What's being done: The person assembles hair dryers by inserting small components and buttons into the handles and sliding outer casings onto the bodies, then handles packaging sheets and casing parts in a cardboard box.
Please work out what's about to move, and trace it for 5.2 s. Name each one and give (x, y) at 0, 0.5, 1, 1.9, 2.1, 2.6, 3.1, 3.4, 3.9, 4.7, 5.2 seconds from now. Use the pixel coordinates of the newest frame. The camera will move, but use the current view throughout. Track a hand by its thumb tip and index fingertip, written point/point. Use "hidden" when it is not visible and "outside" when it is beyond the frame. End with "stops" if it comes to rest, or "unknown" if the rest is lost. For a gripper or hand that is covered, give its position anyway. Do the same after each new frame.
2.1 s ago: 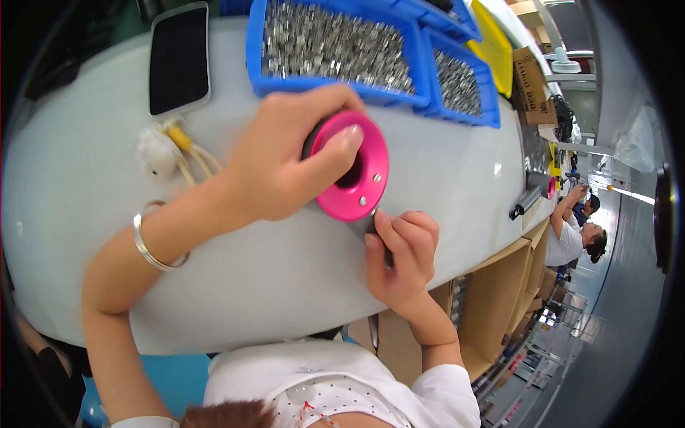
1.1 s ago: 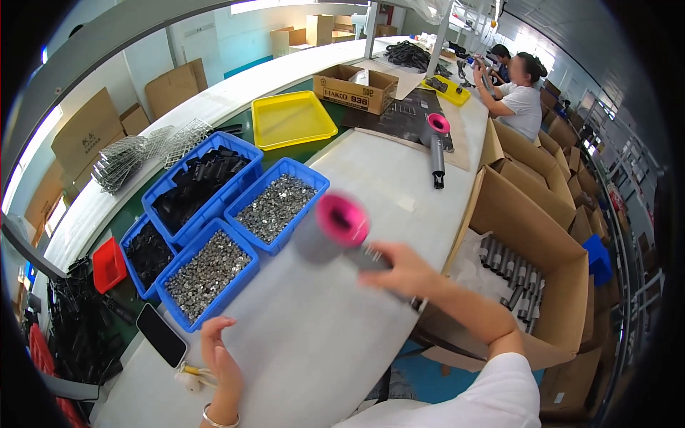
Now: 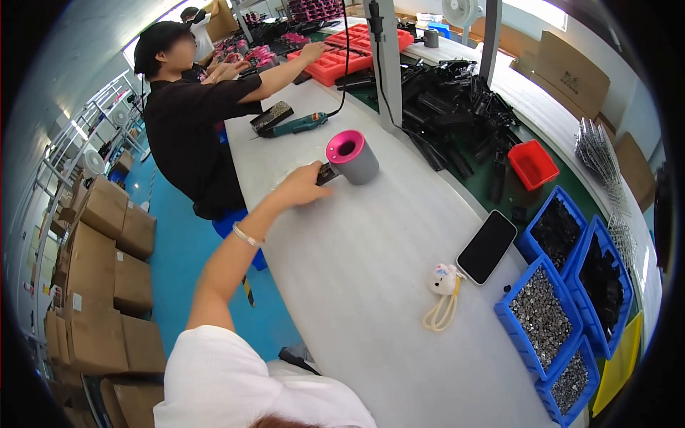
grey and pink hair dryer: (342, 165) (492, 352) (494, 374) (496, 408) (495, 409) (493, 412) (493, 407) (490, 408) (489, 406) (483, 310) (492, 317)
left hand: (330, 192)/(324, 168) (440, 376)/(470, 350) (449, 414)/(433, 411) (458, 398)/(440, 407) (461, 396)/(440, 402) (456, 392)/(445, 404) (450, 402)/(451, 402) (439, 411)/(449, 408) (433, 385)/(447, 379) (426, 306)/(436, 303) (432, 332)/(442, 315)

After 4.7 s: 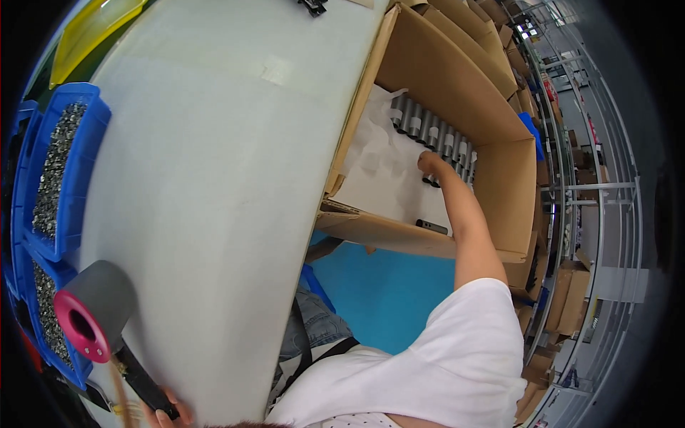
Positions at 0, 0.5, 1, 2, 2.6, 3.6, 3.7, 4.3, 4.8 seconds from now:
grey and pink hair dryer: (107, 334) (100, 342) (105, 329) hidden (89, 422) (53, 350) (55, 353) (139, 376) (120, 343)
grey tubular handle casing: hidden hidden (420, 177) (133, 393) (154, 406) (139, 384) (138, 404) (207, 422) hidden
left hand: (151, 409)/(143, 386) (155, 416)/(141, 385) outside/(156, 377) unknown
right hand: (417, 167)/(419, 171) (410, 172)/(418, 169) (426, 153)/(433, 166) (121, 391)/(96, 372) (156, 408)/(123, 393) (137, 391)/(95, 350) (141, 394)/(100, 359) unknown

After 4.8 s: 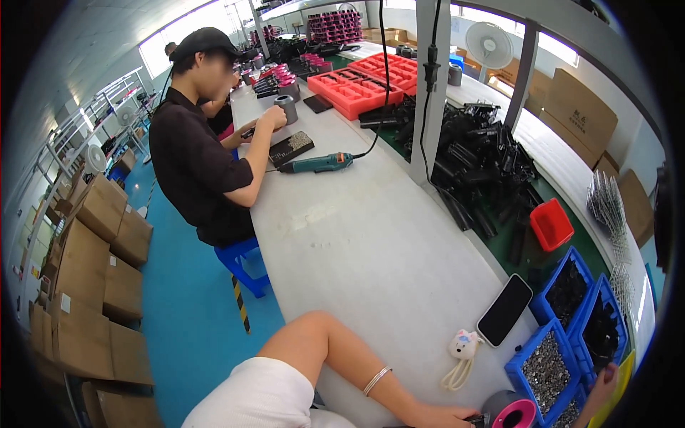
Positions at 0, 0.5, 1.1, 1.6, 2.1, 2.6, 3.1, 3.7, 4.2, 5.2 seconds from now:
grey and pink hair dryer: (495, 417) (504, 420) (488, 414) (482, 418) (489, 417) (491, 418) (495, 416) outside (491, 417) (487, 416)
left hand: outside outside outside/(480, 421) outside/(473, 426) outside/(479, 422) outside/(480, 425) outside/(484, 422) outside (511, 404)/(527, 406) (510, 405)/(524, 411)
right hand: (602, 376)/(606, 371) outside outside/(537, 421) (557, 309)/(558, 305) (590, 361)/(591, 353) outside outside outside (524, 422)/(531, 415) outside

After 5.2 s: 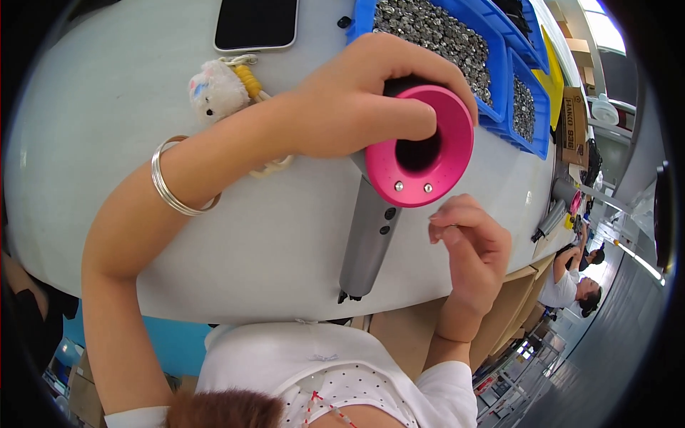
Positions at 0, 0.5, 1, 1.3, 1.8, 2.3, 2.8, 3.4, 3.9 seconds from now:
grey and pink hair dryer: (394, 173) (392, 178) (393, 176) (397, 178) (416, 180) (469, 199) (437, 191) (443, 183) (431, 181)
grey tubular handle casing: (368, 242) (359, 247) (354, 243) (358, 245) (395, 260) (477, 284) (459, 252) (472, 227) (442, 227)
small silver button: hidden (424, 216) (398, 211) (403, 213) (409, 214) (418, 216) (425, 216) (440, 216) hidden
small silver button: hidden hidden hidden hidden hidden hidden hidden (446, 212) (426, 220)
left hand: (422, 133)/(459, 123) (432, 130)/(458, 122) (445, 129)/(458, 125) (450, 134)/(457, 128) (436, 129)/(457, 118) (423, 131)/(450, 116) (447, 144)/(443, 126) (441, 127)/(436, 116) (446, 121)/(438, 113)
right hand: (450, 232)/(438, 215) (423, 224)/(427, 209) (405, 233)/(400, 212) (410, 247)/(408, 215) (407, 220)/(406, 218) (508, 108)/(509, 102) (535, 138)/(535, 132) (441, 220)/(448, 205) (421, 228)/(431, 216)

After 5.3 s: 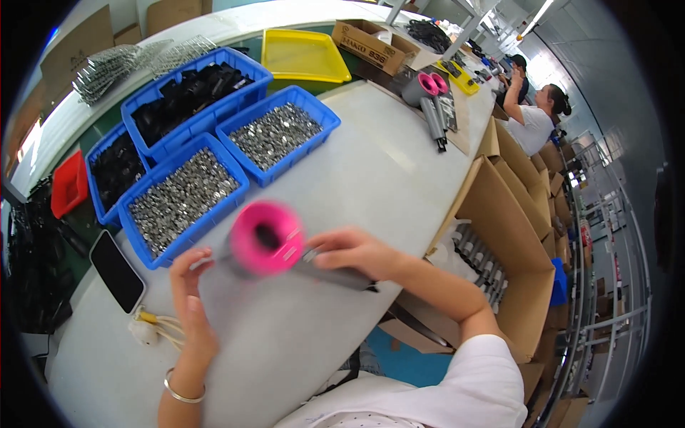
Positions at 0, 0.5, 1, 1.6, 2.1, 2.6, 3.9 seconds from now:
grey and pink hair dryer: (287, 257) hidden hidden hidden hidden (393, 117) (393, 117)
grey and pink hair dryer: hidden hidden hidden hidden (117, 422) (157, 338) (220, 289)
grey tubular handle casing: (334, 275) hidden hidden hidden hidden (392, 149) (392, 149)
left hand: (193, 297)/(202, 253) (255, 283)/(252, 273) (169, 337)/(170, 333) (124, 389)/(116, 383) outside (286, 343)/(275, 315) (259, 314)/(278, 323)
right hand: (318, 258)/(305, 250) (421, 130)/(425, 111) unknown

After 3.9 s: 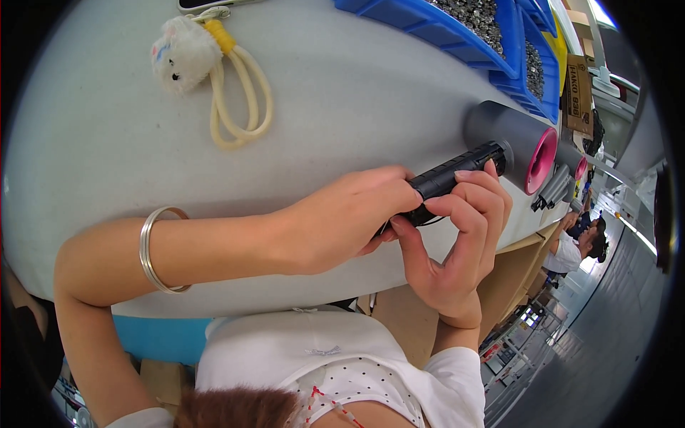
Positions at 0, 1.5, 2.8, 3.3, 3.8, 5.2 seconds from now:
grey and pink hair dryer: (495, 155) (499, 151) (498, 145) (492, 150) (539, 169) (356, 41)
left hand: (410, 195)/(406, 219) (402, 179)/(392, 210) (384, 212)/(414, 153) (387, 210)/(412, 157) (381, 183)/(385, 136) (314, 147)/(289, 85)
right hand: (404, 213)/(432, 202) (395, 197)/(425, 192) (412, 201)/(432, 207) (411, 193)/(427, 194) (455, 205)/(471, 213) (417, 289)/(425, 284)

